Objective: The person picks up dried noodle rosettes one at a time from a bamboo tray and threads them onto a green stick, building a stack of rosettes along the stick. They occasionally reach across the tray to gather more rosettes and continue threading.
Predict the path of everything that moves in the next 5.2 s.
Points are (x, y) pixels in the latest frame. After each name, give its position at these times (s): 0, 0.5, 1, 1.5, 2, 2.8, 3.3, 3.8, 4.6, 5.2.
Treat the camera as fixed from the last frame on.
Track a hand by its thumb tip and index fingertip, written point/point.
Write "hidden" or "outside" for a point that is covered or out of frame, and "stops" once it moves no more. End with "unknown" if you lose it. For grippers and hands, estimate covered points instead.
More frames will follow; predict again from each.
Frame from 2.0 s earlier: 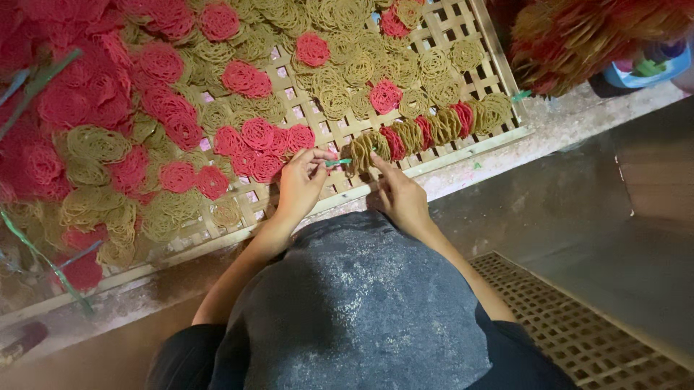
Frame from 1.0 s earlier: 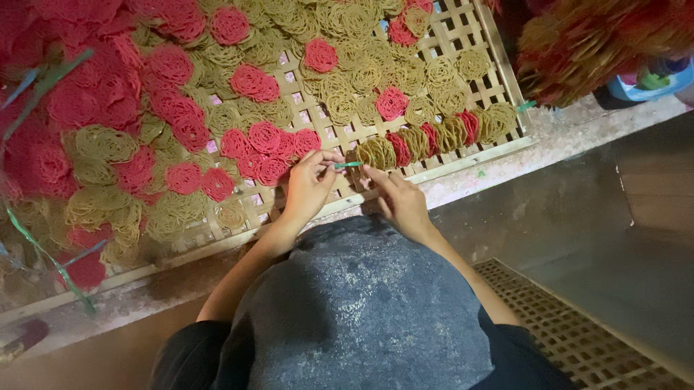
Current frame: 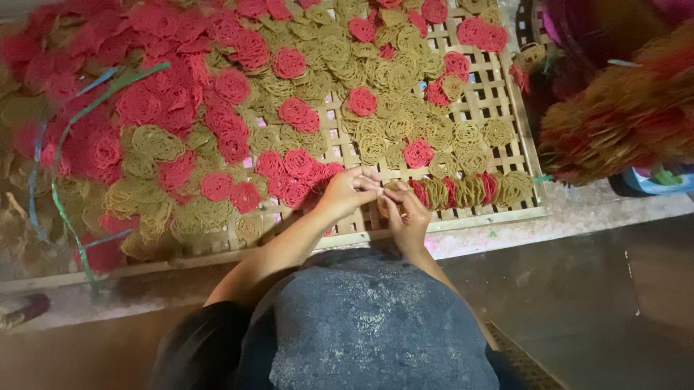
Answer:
tan noodle rosette: (371, 149) (366, 145) (369, 177) (377, 178) (382, 183) (399, 201) (387, 202) hidden hidden hidden
red noodle rosette: (298, 164) (298, 164) (298, 164) (298, 164) (298, 164) (298, 164) (299, 162) (350, 177) (375, 188) (386, 199)
left hand: (381, 192)/(381, 179) (372, 153)/(362, 128) (368, 192)/(367, 171) (364, 197)/(366, 174) (369, 191)/(372, 185) (386, 196)/(383, 190) (308, 173)/(290, 151) (338, 178)/(342, 167) (365, 190)/(373, 181) (386, 197)/(383, 187)

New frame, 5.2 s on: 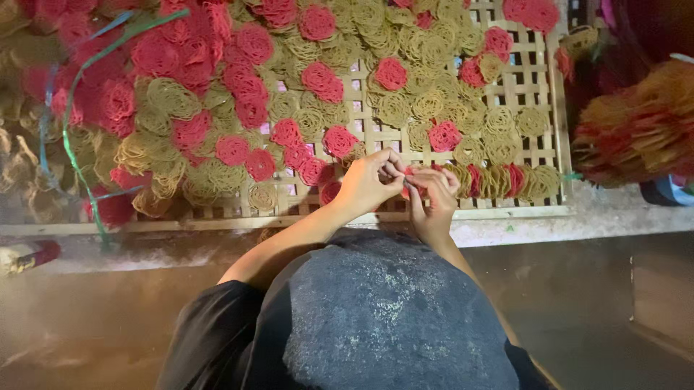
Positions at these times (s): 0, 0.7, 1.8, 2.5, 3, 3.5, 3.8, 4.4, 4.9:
red noodle rosette: (286, 132) (309, 126) (391, 174) (397, 185) (389, 183) stops
left hand: (403, 180)/(401, 170) (294, 133)/(299, 116) (377, 177)/(386, 167) (385, 180)/(391, 172) (375, 193)/(374, 186) stops
right hand: (408, 184)/(410, 179) (401, 181)/(401, 177) (389, 178)/(398, 176) (411, 189)/(408, 182) (391, 193)/(394, 179) (393, 196)/(387, 175) (391, 194)/(388, 175) (392, 197)/(387, 179) (393, 196)/(390, 182)

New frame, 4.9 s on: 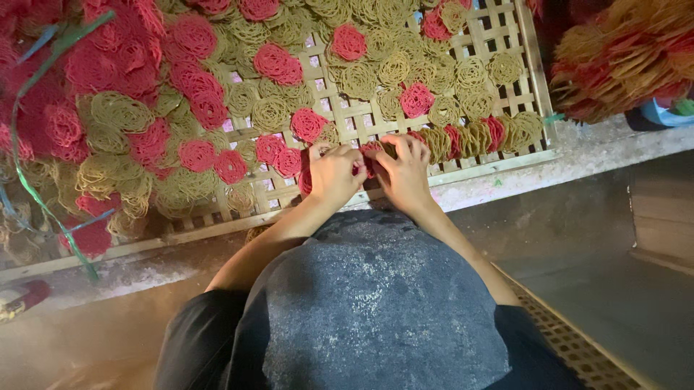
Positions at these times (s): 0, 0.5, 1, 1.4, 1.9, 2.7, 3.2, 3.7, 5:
red noodle rosette: (370, 156) (369, 158) (363, 163) (347, 159) (353, 156) (361, 152) (361, 157) (369, 157) hidden
red noodle rosette: (308, 125) (308, 125) (308, 125) (308, 125) (308, 125) (308, 125) (308, 125) (308, 125) (349, 147)
left hand: (362, 167)/(358, 166) (356, 165)/(352, 164) (371, 181)/(364, 139) (348, 164)/(347, 143) (355, 165)/(351, 140) (354, 157)/(355, 146) (358, 155)/(357, 143) (358, 151)/(357, 137) (341, 144)/(350, 136)
right hand: (378, 171)/(372, 157) (380, 174)/(372, 155) (386, 172)/(377, 155) (358, 178)/(363, 153) (364, 169)/(362, 159) (370, 161)/(369, 154) (372, 168)/(368, 144) (371, 157)/(370, 150) (365, 149)/(364, 143)

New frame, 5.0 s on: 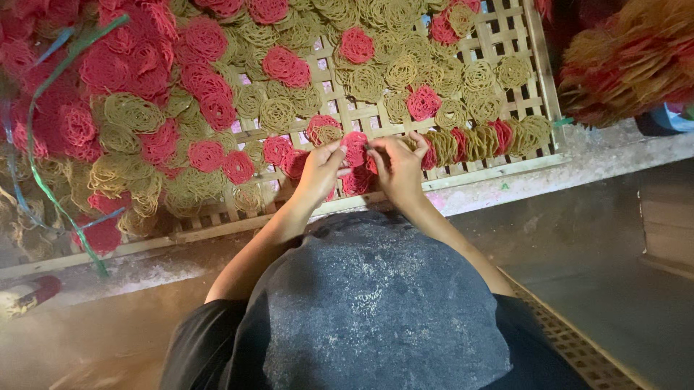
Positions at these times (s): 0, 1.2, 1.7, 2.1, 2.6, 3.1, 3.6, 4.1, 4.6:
red noodle rosette: (355, 148) (368, 151) (368, 156) (372, 155) (371, 155) (373, 149) (373, 157) (373, 164) (376, 159)
left hand: (347, 146)/(357, 138) (359, 154)/(363, 144) (358, 153)/(362, 143) (351, 159)/(349, 153) (356, 164)/(355, 152) (365, 162)/(365, 147) (331, 169)/(339, 162) (327, 162)/(332, 155) (331, 172)/(332, 168)
right hand: (371, 151)/(370, 145) (374, 154)/(374, 150) (375, 156)/(366, 135) (379, 162)/(377, 154) (364, 170)/(366, 162) (331, 179)/(332, 173) (369, 161)/(367, 145) (552, 128)/(553, 116) (337, 185)/(337, 157)

